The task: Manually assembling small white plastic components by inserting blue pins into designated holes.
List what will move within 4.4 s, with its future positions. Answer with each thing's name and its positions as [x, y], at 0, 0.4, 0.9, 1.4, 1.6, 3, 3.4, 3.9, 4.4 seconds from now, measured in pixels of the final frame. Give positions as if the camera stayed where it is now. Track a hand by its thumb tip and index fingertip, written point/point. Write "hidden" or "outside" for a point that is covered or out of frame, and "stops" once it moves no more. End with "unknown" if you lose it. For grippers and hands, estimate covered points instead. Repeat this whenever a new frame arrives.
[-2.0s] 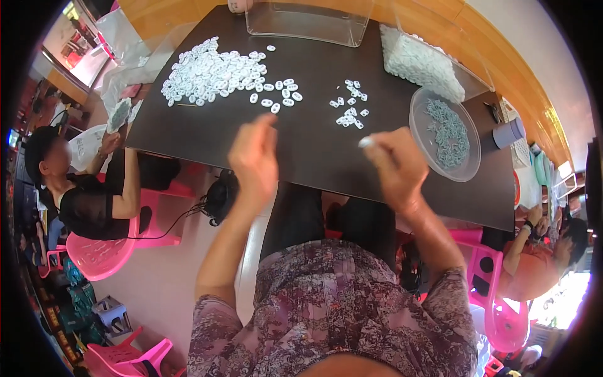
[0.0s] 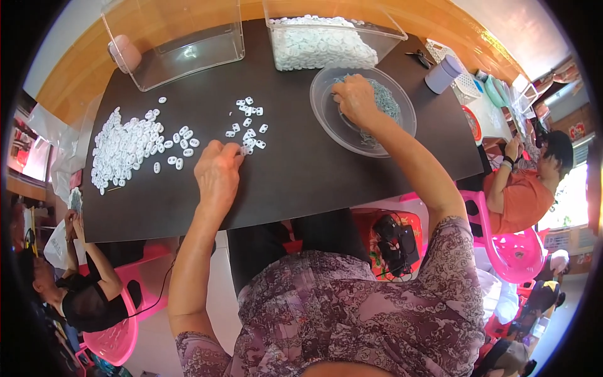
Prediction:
small white rectangular insert: hidden hidden [229, 159] [246, 177] [245, 182] [240, 197] [239, 197] [232, 197] [228, 194]
left hand: [238, 156]/[237, 150] [246, 150]/[243, 143] [227, 160]/[228, 157] [245, 179]/[243, 168] [245, 185]/[241, 171] [242, 198]/[240, 187] [238, 200]/[237, 192] [235, 199]/[222, 181] [231, 198]/[217, 179]
right hand: [338, 95]/[337, 92] [333, 94]/[338, 95] [338, 99]/[340, 97] [268, 156]/[265, 148] [255, 170]/[252, 161] unknown

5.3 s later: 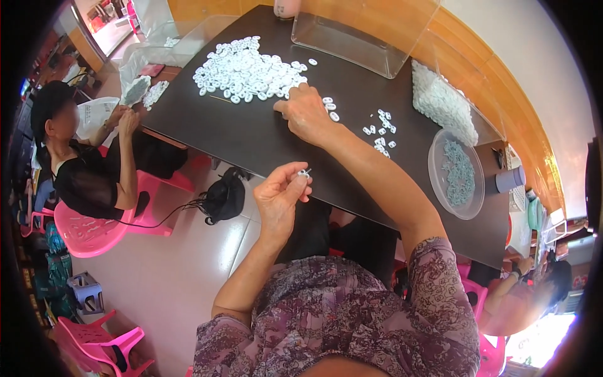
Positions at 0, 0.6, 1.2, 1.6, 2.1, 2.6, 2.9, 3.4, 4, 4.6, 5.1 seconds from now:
small white rectangular insert: [302, 174] [318, 171] [342, 182] [343, 184] [339, 186] [340, 186] [345, 190] [349, 193] [348, 196] stops
small blue pin: [309, 171] [324, 168] [349, 179] [348, 181] [343, 183] hidden hidden hidden hidden hidden hidden
white oval two-hole shell: [311, 130] [330, 145] [358, 172] [355, 176] [347, 178] [345, 182] [346, 184] [349, 186] [347, 190] stops
left hand: [305, 175]/[305, 164] [316, 173]/[317, 161] [342, 184]/[343, 171] [345, 186]/[346, 175] [340, 188]/[342, 178] [342, 188]/[340, 173] [340, 187]/[343, 176] [341, 190]/[344, 178] [343, 194]/[345, 181] stops
right hand: [289, 112]/[282, 108] [335, 144]/[332, 136] [363, 175]/[360, 165] [362, 176]/[357, 169] [353, 180]/[351, 173] [353, 188]/[351, 179] [350, 196]/[351, 180] [349, 199]/[355, 180] stops

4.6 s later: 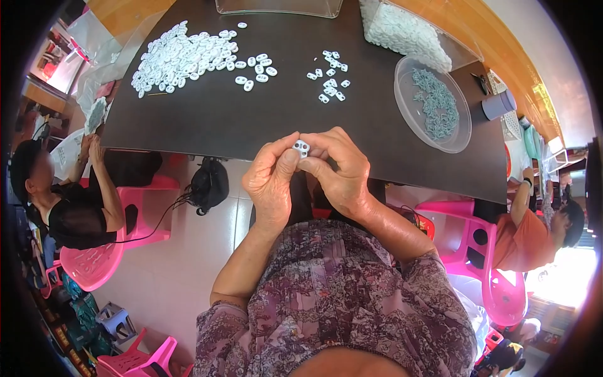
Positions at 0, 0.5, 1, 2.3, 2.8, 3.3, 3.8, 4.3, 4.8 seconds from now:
small white rectangular insert: [303, 153] [302, 154] [299, 157] [292, 156] [292, 160] hidden hidden hidden hidden
white oval two-hole shell: [301, 146] [299, 147] [295, 150] [290, 150] [289, 154] [293, 155] [400, 50] [413, 90] [413, 90]
left hand: [295, 152]/[294, 136] [294, 153]/[293, 137] [292, 154]/[287, 136] [283, 154]/[284, 141] [280, 158]/[284, 148] [282, 154]/[286, 149] [261, 130]/[258, 114] [241, 98]/[243, 89] [316, 105]/[320, 97]
right hand: [305, 159]/[304, 136] [303, 161]/[303, 136] [301, 162]/[298, 138] [292, 162]/[294, 140] [287, 163]/[296, 145] [290, 161]/[298, 145] [402, 58]/[405, 50] [444, 58]/[432, 42] [528, 326]/[538, 306]

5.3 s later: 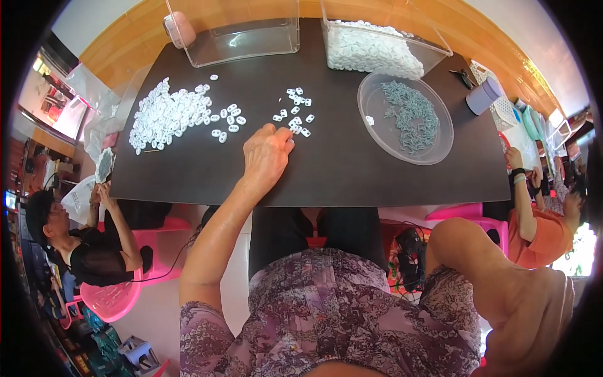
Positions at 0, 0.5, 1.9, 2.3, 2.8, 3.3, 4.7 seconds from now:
left hand: [289, 142]/[290, 133] [370, 121]/[373, 120] [370, 97]/[370, 93] [362, 12]/outside [309, 144]/[315, 132] [285, 166]/[283, 159] [288, 136]/[277, 136]

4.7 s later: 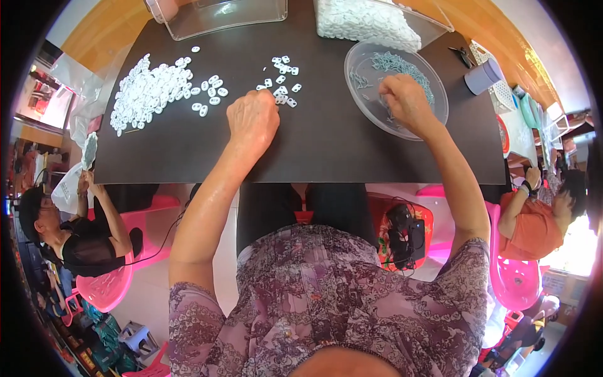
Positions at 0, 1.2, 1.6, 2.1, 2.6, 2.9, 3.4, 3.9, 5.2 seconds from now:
small white rectangular insert: hidden [313, 123] [302, 131] [284, 139] [280, 144] [280, 146] [270, 148] [266, 147] [243, 152]
small blue pin: hidden hidden [309, 131] [295, 139] [290, 141] [289, 142] hidden hidden [254, 146]
left hand: [273, 108]/[261, 108] [314, 124]/[310, 116] [308, 133]/[306, 119] [291, 142]/[288, 128] [285, 144]/[285, 139] [284, 146]/[283, 142] [274, 150]/[274, 144] [269, 146]/[271, 138] [246, 149]/[249, 144]
right hand: [387, 94]/[388, 91] [367, 112]/[367, 100] [317, 134]/[317, 118] [302, 142]/[302, 125] [297, 144]/[297, 129] [293, 146]/[293, 132] [281, 143]/[280, 133] [279, 144]/[277, 140] [240, 89]/[243, 86]

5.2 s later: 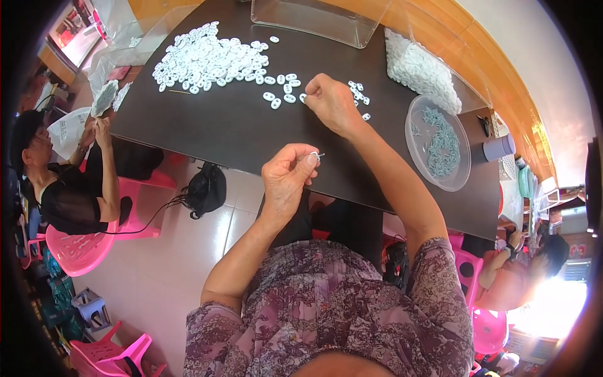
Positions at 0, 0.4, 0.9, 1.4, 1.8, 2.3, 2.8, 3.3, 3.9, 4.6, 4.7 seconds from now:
small white rectangular insert: [315, 156] [314, 151] [324, 150] [333, 154] [337, 158] [333, 161] [332, 161] [332, 161] [339, 165] [340, 170] [340, 172]
small blue pin: [321, 155] [321, 148] [330, 146] [339, 151] [341, 156] hidden hidden hidden hidden hidden hidden
white oval two-hole shell: [303, 98] [332, 126] [341, 145] [347, 153] [347, 151] [341, 152] [334, 156] [333, 157] [341, 158] [342, 164] [343, 165]
left hand: [314, 155]/[315, 151] [312, 149]/[315, 147] [322, 146]/[326, 145] [331, 152]/[333, 150] [335, 157]/[335, 155] [331, 159]/[331, 158] [327, 159]/[328, 158] [329, 159]/[330, 151] [332, 158]/[336, 148] [335, 164]/[336, 153] [335, 164]/[336, 155]
right hand: [311, 96]/[314, 94] [335, 129]/[328, 118] [344, 148]/[342, 137] [354, 153]/[351, 146] [354, 151]/[348, 147] [349, 152]/[342, 151] [342, 157]/[340, 154] [341, 159]/[338, 154] [340, 172]/[347, 154] [341, 174]/[345, 160] [340, 173]/[346, 161]

